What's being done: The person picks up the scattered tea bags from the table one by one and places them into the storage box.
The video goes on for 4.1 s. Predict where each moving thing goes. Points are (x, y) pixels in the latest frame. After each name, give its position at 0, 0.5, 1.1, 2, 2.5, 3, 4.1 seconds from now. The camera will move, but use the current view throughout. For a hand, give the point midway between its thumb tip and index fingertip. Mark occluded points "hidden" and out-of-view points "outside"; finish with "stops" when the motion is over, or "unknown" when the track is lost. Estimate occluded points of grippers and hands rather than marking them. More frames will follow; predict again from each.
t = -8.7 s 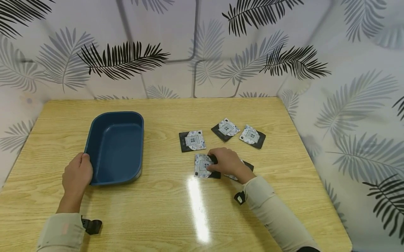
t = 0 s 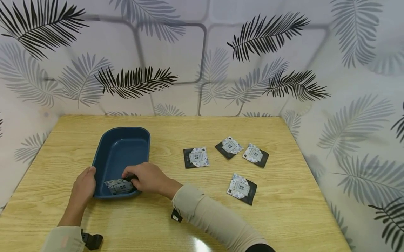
black and white patterned tea bag: (196, 157) (196, 157) (196, 157) (195, 157) (196, 158) (196, 158) (184, 148)
right hand: (134, 174) (137, 169) (167, 151) (199, 152) (200, 153) (202, 154) (191, 145)

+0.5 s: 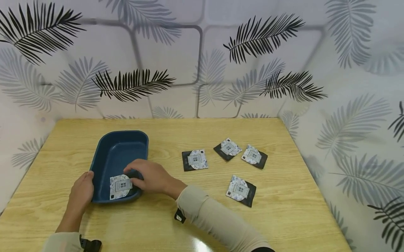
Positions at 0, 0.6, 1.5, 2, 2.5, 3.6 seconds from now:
black and white patterned tea bag: (194, 160) (194, 160) (193, 159) (194, 159) (194, 159) (182, 150)
right hand: (135, 172) (165, 154) (197, 154) (199, 155) (201, 156) (189, 147)

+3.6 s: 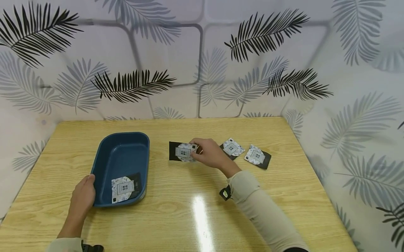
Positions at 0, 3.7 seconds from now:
black and white patterned tea bag: (183, 152) (120, 169)
right hand: (191, 148) (135, 159)

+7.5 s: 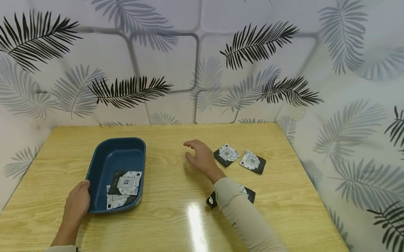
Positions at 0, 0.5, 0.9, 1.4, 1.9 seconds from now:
right hand: (187, 147) (195, 146) (212, 145) (224, 145) (225, 147)

